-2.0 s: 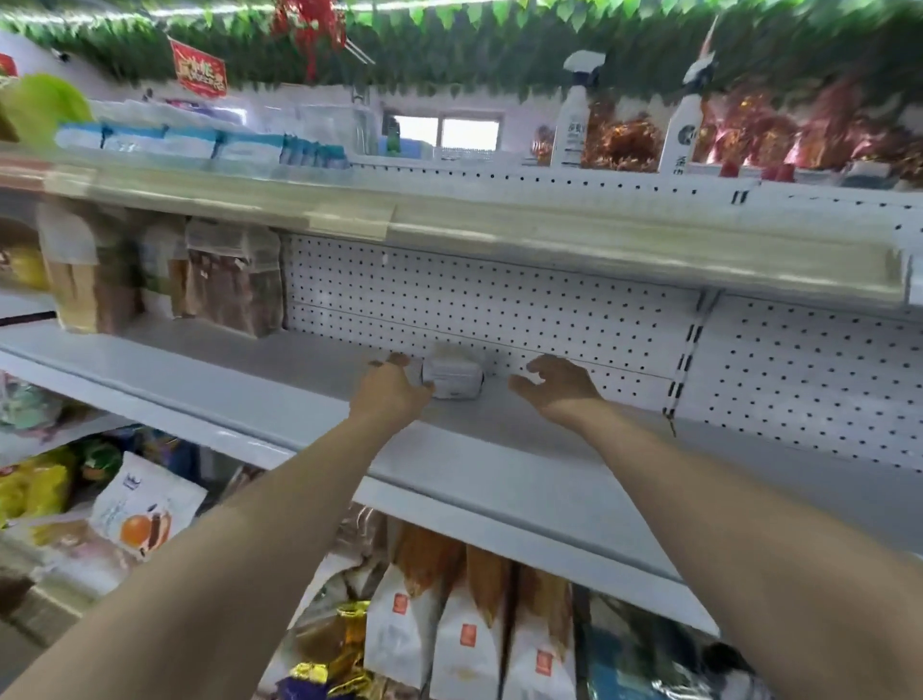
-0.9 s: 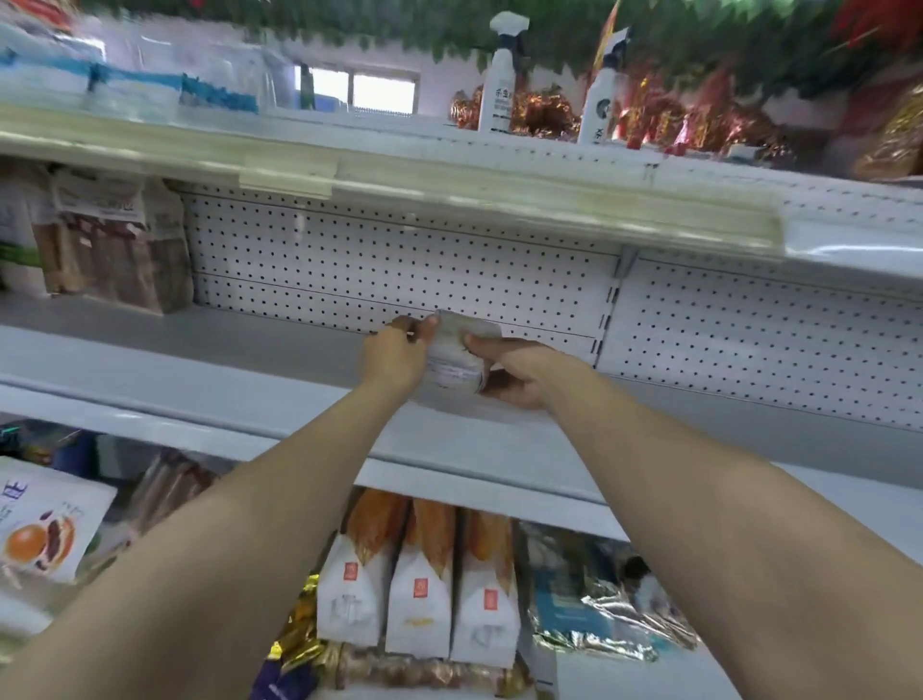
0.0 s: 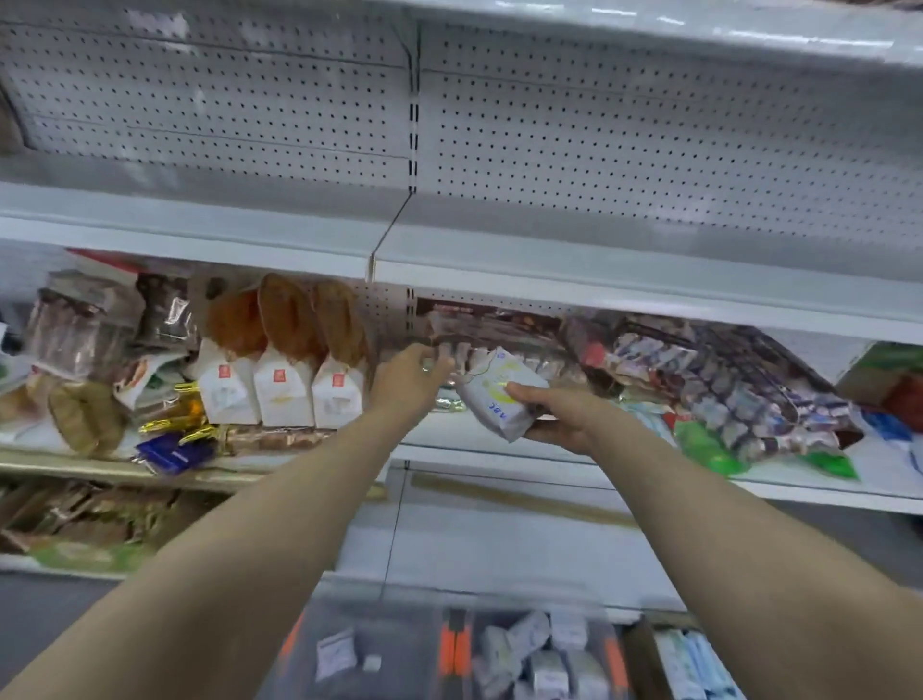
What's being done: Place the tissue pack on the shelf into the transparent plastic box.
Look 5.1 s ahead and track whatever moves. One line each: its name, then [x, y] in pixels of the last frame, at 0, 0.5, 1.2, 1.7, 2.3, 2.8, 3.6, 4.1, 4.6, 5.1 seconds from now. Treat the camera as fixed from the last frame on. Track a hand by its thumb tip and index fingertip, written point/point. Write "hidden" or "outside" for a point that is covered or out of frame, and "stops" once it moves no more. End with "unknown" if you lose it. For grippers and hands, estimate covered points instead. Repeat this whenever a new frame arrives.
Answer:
white and yellow ABC tissue pack: [500, 393] [486, 536] [427, 617] [400, 607] [404, 620] [508, 639] [535, 678] [527, 685] [527, 685] hidden
white tissue pack with blue print: [336, 654] [336, 654] [336, 654] [337, 648] [351, 636] [447, 624] [495, 669] [506, 654] [542, 666] hidden
left hand: [449, 356]/[434, 357] [426, 515]/[408, 506] [371, 639]/[356, 651] [353, 639]/[325, 667] [363, 630]/[350, 648] [459, 626]/[447, 634] [506, 668]/[490, 690] [522, 645]/[501, 652] [690, 564]/[664, 520] outside
right hand: [504, 395]/[508, 396] [485, 538]/[490, 546] [426, 620]/[430, 625] [402, 613]/[402, 615] [405, 625]/[406, 626] [506, 642]/[511, 653] [536, 692]/outside [560, 680]/[576, 696] [740, 593]/[768, 600] outside

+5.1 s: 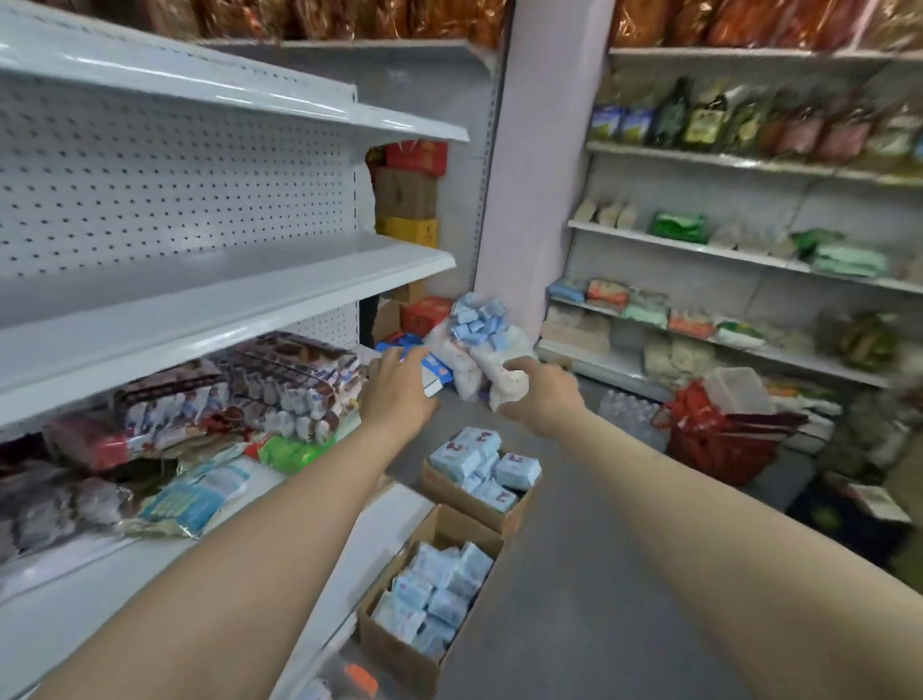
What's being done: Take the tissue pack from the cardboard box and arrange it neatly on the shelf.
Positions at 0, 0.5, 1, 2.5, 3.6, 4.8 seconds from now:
left hand: [436, 403]/[424, 350] [552, 325]/[531, 298] [582, 294]/[563, 280] [513, 384]/[497, 389] [469, 454]/[458, 470] [469, 453]/[468, 468]
right hand: [499, 408]/[505, 367] [600, 331]/[607, 302] [611, 294]/[615, 283] [527, 376]/[522, 376] [488, 435]/[489, 437] [495, 436]/[501, 443]

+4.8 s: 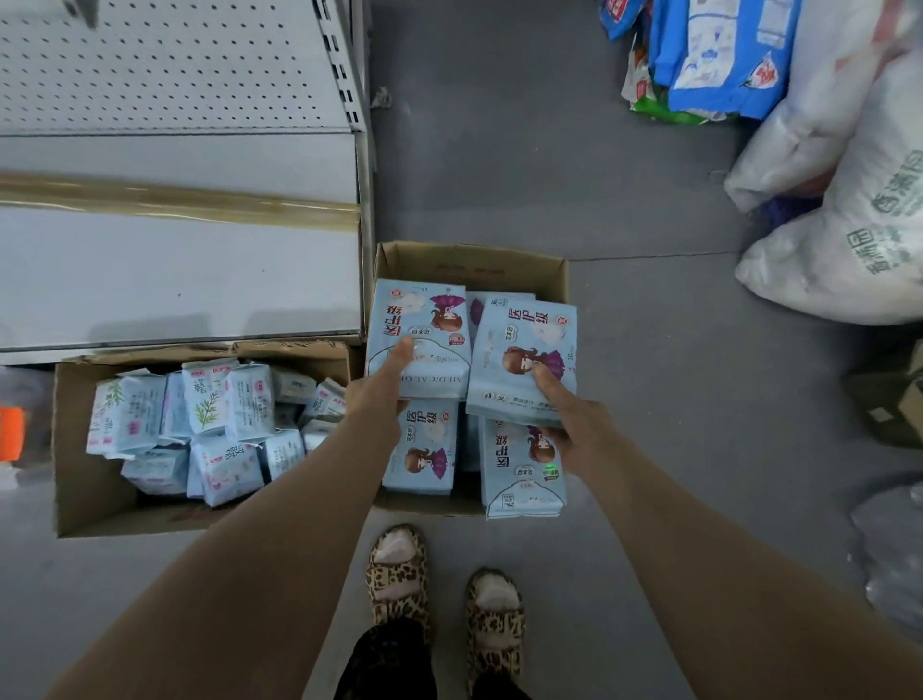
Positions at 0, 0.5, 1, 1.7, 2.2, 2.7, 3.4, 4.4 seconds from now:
light blue cartoon-girl tissue pack: [420, 338] [310, 411] hidden hidden hidden hidden hidden hidden
light blue cartoon-girl tissue pack: [524, 359] [529, 420] hidden hidden hidden hidden hidden hidden
left hand: [415, 343]/[395, 364] [251, 487]/[254, 468] unknown
right hand: [523, 376]/[532, 396] [560, 498]/[565, 485] unknown

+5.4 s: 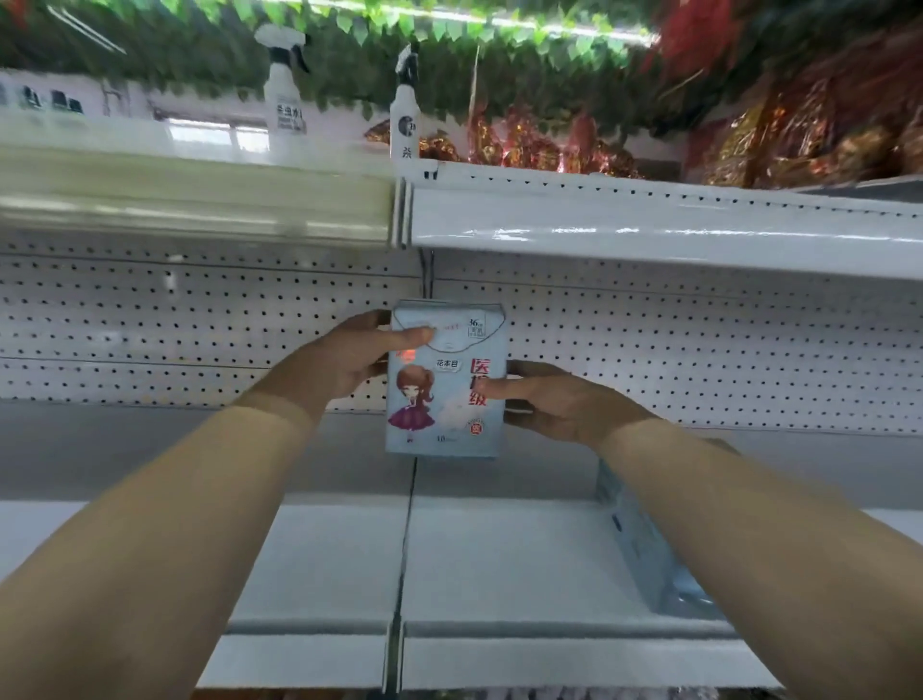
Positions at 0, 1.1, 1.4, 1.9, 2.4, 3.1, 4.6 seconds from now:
light blue cartoon-girl tissue pack: [446, 380] [441, 376] [438, 373] [439, 371] [446, 371] [447, 315] [447, 315]
light blue cartoon-girl tissue pack: [656, 548] [656, 548] [656, 548] [656, 548] [656, 548] [659, 511] [553, 431]
left hand: [432, 339]/[431, 329] [427, 347]/[415, 342] [446, 323]/[388, 332] [466, 341]/[408, 359] [450, 349]/[412, 349] [669, 421]/[638, 454] [536, 399]/[517, 404]
right hand: [476, 391]/[472, 377] [459, 386]/[466, 372] [503, 354]/[525, 355] [630, 388]/[642, 403] [509, 377]/[522, 368] [678, 436]/[698, 474] [591, 455]/[589, 416]

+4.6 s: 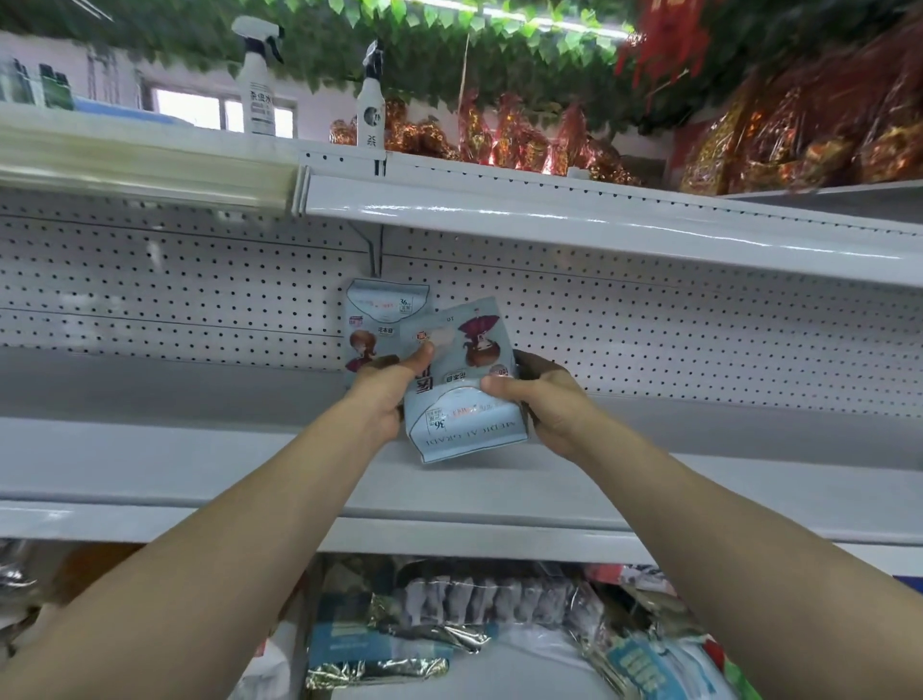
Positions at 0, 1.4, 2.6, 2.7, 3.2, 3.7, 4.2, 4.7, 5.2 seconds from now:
light blue cartoon-girl tissue pack: [460, 380] [425, 355] [382, 353] [383, 353] [384, 354] [370, 352] stops
left hand: [439, 350]/[431, 356] [371, 341]/[340, 344] [366, 354]/[360, 329] [369, 355]/[364, 332] [368, 357]/[370, 344] [356, 355]/[359, 344] [359, 349]/[313, 328] [548, 409]/[513, 324] outside
right hand: [476, 392]/[487, 367] [447, 352]/[465, 338] [395, 369]/[410, 313] [394, 366]/[407, 329] [397, 364]/[402, 339] [388, 361]/[390, 337] [394, 355]/[419, 331] [626, 433]/[635, 357] outside

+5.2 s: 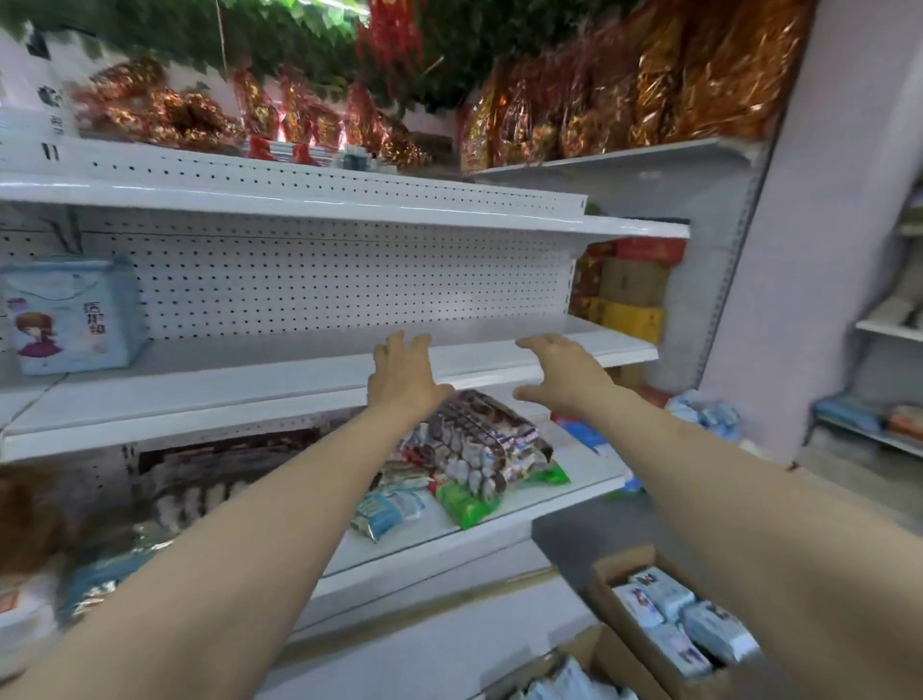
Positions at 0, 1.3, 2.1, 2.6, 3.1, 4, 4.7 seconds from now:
light blue cartoon-girl tissue pack: [678, 648] [678, 648] [678, 648] [678, 648] [674, 648] [683, 631] [678, 566]
light blue cartoon-girl tissue pack: [662, 590] [662, 590] [662, 590] [662, 590] [655, 590] [656, 584] [672, 523]
left hand: [453, 385]/[425, 333] [693, 409]/[669, 402] [688, 542]/[678, 557] [679, 620]/[676, 646] [665, 629]/[663, 666] [681, 608]/[676, 652] [673, 557]/[668, 575]
right hand: [514, 393]/[521, 340] [728, 415]/[737, 412] [724, 540]/[725, 548] [688, 583]/[689, 590] [665, 584]/[671, 599] [665, 578]/[671, 591] [686, 520]/[682, 534]

